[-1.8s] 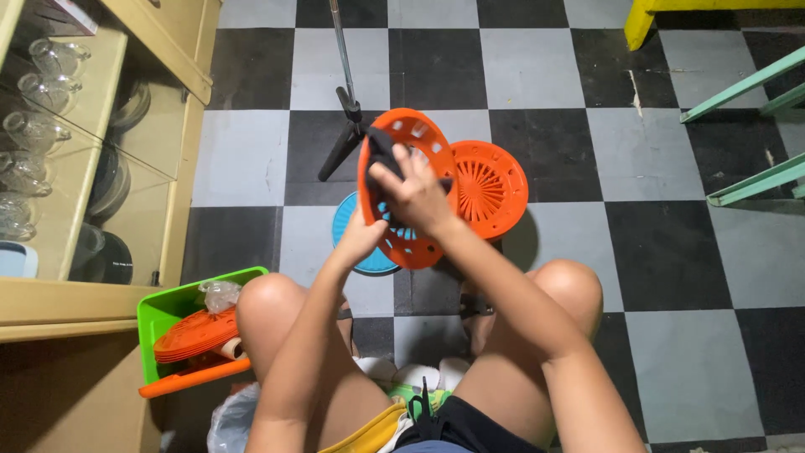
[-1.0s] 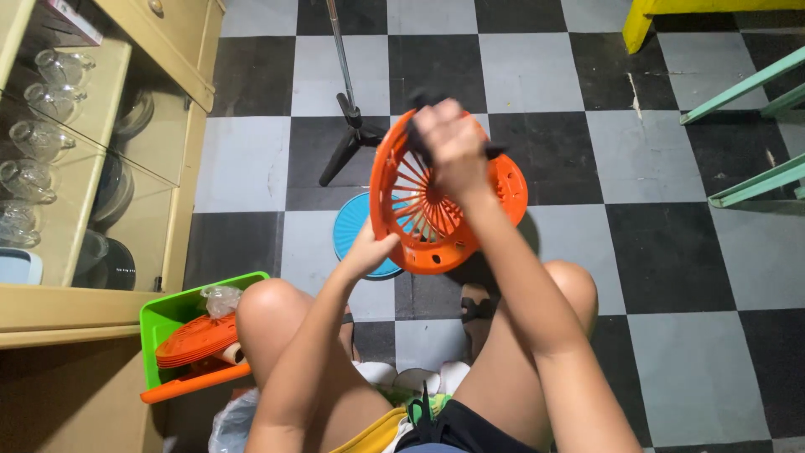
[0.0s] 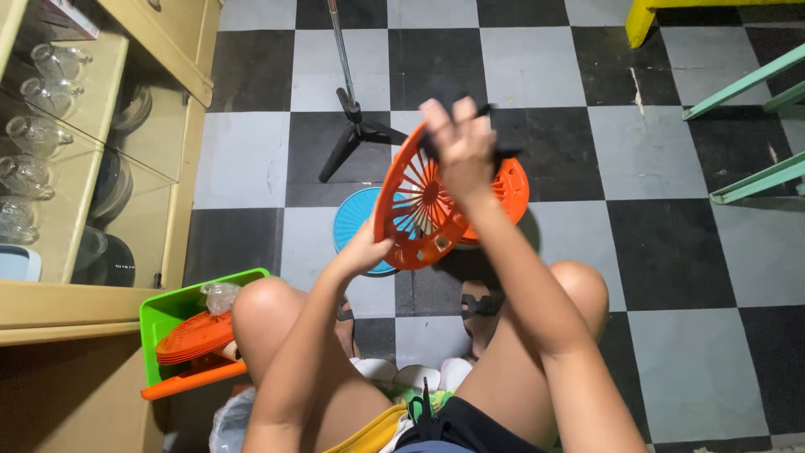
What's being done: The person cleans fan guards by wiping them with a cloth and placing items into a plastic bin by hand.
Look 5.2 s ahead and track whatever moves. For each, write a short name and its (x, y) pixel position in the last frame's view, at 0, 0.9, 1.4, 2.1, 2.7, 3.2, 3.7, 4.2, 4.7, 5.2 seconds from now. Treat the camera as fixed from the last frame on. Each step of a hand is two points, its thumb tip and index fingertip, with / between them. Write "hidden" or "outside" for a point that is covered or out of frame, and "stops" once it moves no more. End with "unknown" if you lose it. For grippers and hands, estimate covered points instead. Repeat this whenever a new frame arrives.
orange slotted plastic fan guard: (429, 194) (424, 196) (414, 198) (420, 208) (418, 204) (416, 206) (426, 195) (426, 198) (426, 193) (418, 189)
black cloth: (453, 132) (406, 150) (452, 139) (411, 159) (388, 182) (454, 113) (428, 139) (446, 137) (445, 137) (463, 139)
left hand: (390, 239)/(395, 189) (388, 227)/(394, 189) (394, 236)/(394, 174) (388, 227)/(389, 180) (387, 223)/(386, 182) (380, 219)/(372, 183) (392, 217)/(388, 185) (399, 234)/(392, 184) (387, 231)/(388, 188) (394, 241)/(404, 180)
right hand: (440, 142)/(431, 106) (401, 161)/(380, 138) (450, 150)/(439, 122) (404, 177)/(387, 157) (389, 201)/(380, 164) (448, 128)/(482, 96) (442, 151)/(435, 103) (434, 141)/(452, 113) (444, 143)/(454, 98) (459, 134)/(458, 98)

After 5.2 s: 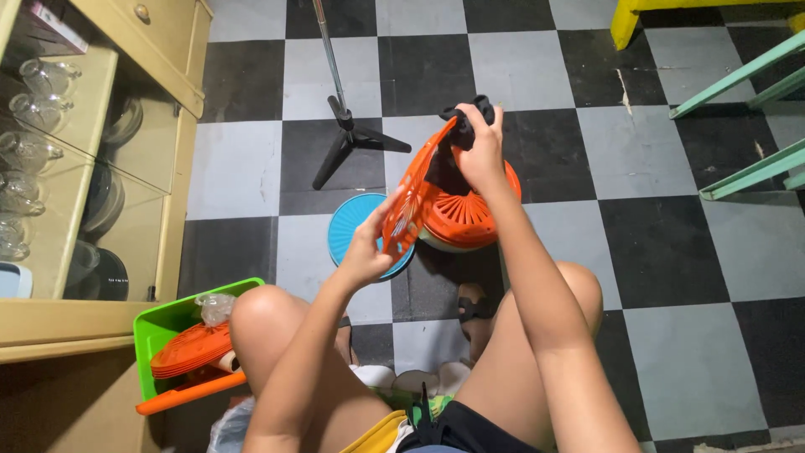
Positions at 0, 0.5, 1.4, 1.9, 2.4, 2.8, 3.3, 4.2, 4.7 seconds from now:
orange slotted plastic fan guard: (414, 195) (418, 187) (425, 203) (428, 208) (414, 191) (414, 196) (406, 187) (426, 197) (417, 190)
black cloth: (458, 145) (427, 142) (414, 167) (428, 151) (388, 183) (416, 159) (404, 171) (428, 170) (428, 151)
left hand: (391, 246)/(400, 186) (384, 235)/(382, 191) (393, 239)/(395, 200) (387, 242)/(392, 198) (390, 235)/(393, 215) (386, 234)/(379, 196) (380, 229)/(376, 195) (386, 227)/(384, 197) (392, 235)/(385, 188)
right hand: (453, 140)/(453, 106) (433, 148)/(421, 124) (419, 175)/(405, 148) (433, 159)/(412, 125) (381, 203)/(353, 190) (399, 190)/(378, 139) (392, 199)/(367, 174) (440, 138)/(461, 97) (416, 157)/(436, 110)

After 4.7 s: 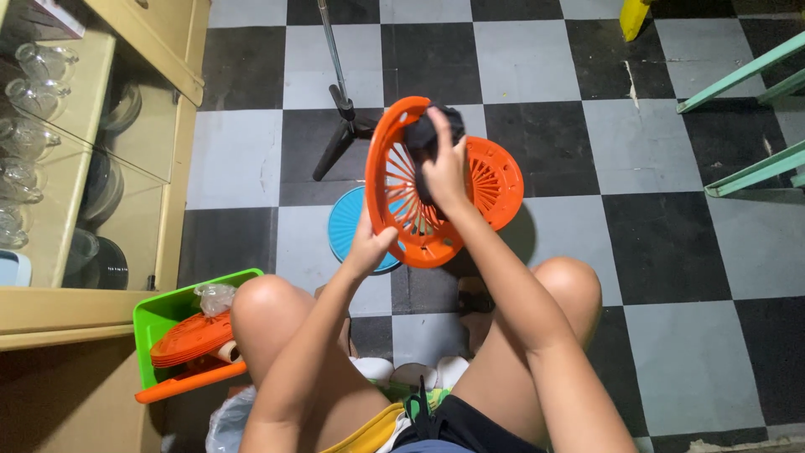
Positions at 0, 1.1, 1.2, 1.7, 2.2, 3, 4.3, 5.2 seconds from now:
orange slotted plastic fan guard: (418, 184) (412, 202) (415, 192) (427, 198) (413, 202) (422, 204) (426, 188) (423, 183)
black cloth: (429, 145) (458, 155) (457, 157) (439, 142) (445, 148) (428, 147) (434, 183) (368, 167)
left hand: (394, 230)/(386, 182) (383, 247)/(399, 176) (390, 250)/(399, 179) (387, 242)/(389, 194) (394, 254)/(394, 188) (394, 241)/(391, 180) (382, 228)/(385, 200) (397, 227)/(401, 205)
right hand: (417, 151)/(437, 103) (467, 155)/(445, 115) (466, 151)/(443, 118) (454, 133)/(437, 99) (448, 137)/(436, 117) (442, 153)/(418, 116) (438, 160)/(437, 129) (378, 187)/(360, 177)

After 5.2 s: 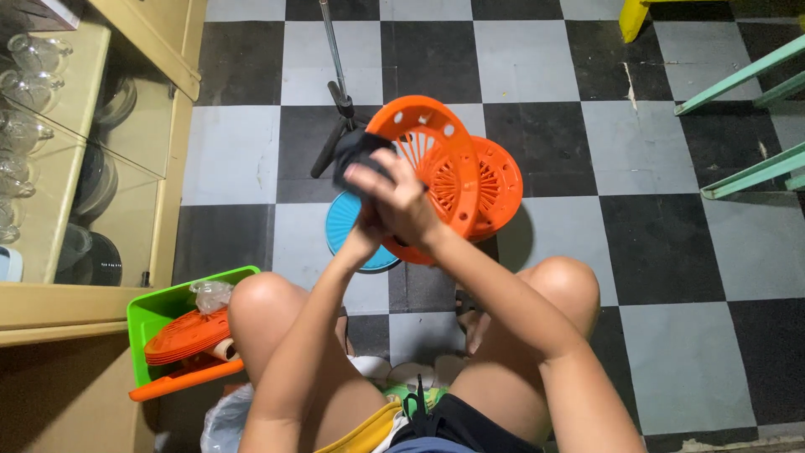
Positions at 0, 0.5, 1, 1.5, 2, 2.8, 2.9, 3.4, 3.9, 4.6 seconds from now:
orange slotted plastic fan guard: (418, 180) (425, 173) (425, 172) (422, 173) (417, 173) (406, 172) (418, 184) (411, 191) (421, 205) (427, 200)
black cloth: (364, 164) (417, 127) (413, 128) (412, 130) (409, 128) (379, 181) (412, 147) (444, 135) (469, 140) (444, 133)
left hand: (391, 224)/(395, 202) (381, 226)/(392, 204) (386, 220)/(393, 198) (384, 220)/(391, 199) (382, 219)/(390, 197) (380, 221)/(381, 194) (385, 229)/(383, 196) (394, 243)/(389, 185) (412, 261)/(404, 190) (397, 248)/(395, 206)
right hand: (373, 184)/(355, 174) (399, 214)/(374, 162) (384, 282)/(356, 226) (388, 290)/(366, 237) (398, 287)/(371, 241) (386, 197)/(362, 177) (423, 161)/(397, 133) (442, 159)/(438, 103) (465, 147)/(462, 112) (441, 161)/(426, 126)

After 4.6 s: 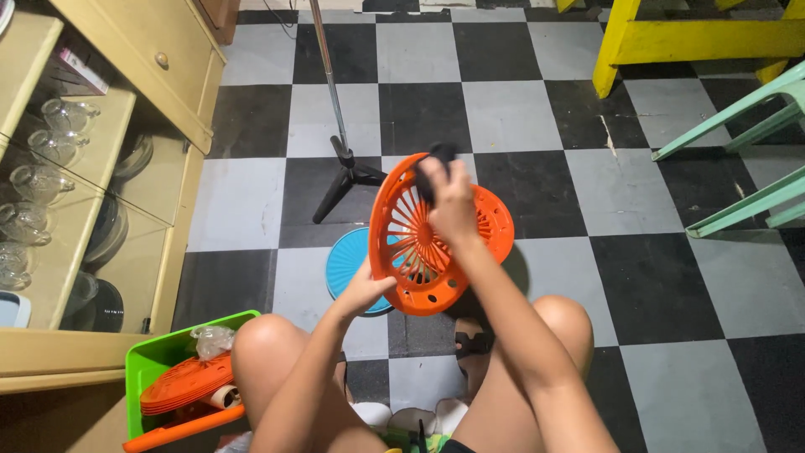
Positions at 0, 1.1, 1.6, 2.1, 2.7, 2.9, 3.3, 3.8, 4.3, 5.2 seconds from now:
orange slotted plastic fan guard: (421, 234) (376, 253) (398, 246) (484, 215) (449, 254) (407, 242) (397, 260) (375, 266) (408, 273) (438, 287)
black cloth: (435, 172) (358, 214) (387, 260) (503, 194) (465, 211) (385, 273) (413, 215) (426, 261) (442, 224) (393, 234)
left hand: (394, 281)/(391, 241) (362, 303)/(362, 264) (380, 283)/(379, 261) (456, 258)/(455, 228) (404, 267)/(414, 254) (354, 254)/(376, 247) (336, 269)/(358, 258) (318, 286)/(335, 270) (350, 278)/(369, 266) (362, 273)/(388, 265)
right hand: (433, 197)/(419, 166) (363, 221)/(353, 180) (406, 280)/(385, 245) (495, 201)/(510, 177) (474, 231)/(469, 193) (396, 298)/(384, 262) (416, 227)/(409, 199) (426, 264)/(413, 245) (446, 228)/(432, 200) (404, 243)/(387, 216)

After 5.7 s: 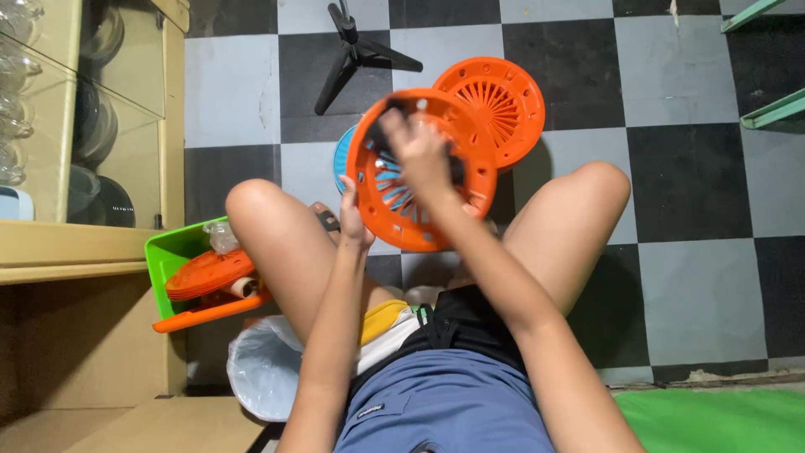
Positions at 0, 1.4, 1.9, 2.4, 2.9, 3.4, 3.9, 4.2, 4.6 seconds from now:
orange slotted plastic fan guard: (421, 171) (425, 184) (433, 167) (410, 145) (418, 158) (411, 153) (422, 163) (426, 159) (407, 157)
black cloth: (400, 136) (441, 112) (382, 155) (383, 119) (394, 113) (399, 104) (399, 124) (439, 89) (394, 121)
left hand: (340, 175)/(373, 163) (389, 193)/(391, 175) (390, 199)/(388, 157) (393, 180)/(373, 132) (398, 199)/(393, 164) (392, 197)/(381, 158) (394, 203)/(387, 168) (394, 207)/(391, 168) (389, 197)/(387, 155)
right hand: (405, 167)/(393, 115) (446, 141)/(437, 92) (398, 165)/(363, 145) (393, 139)/(368, 112) (407, 137)/(391, 101) (400, 155)/(383, 105) (408, 156)/(393, 116) (435, 120)/(431, 87) (412, 160)/(396, 116)

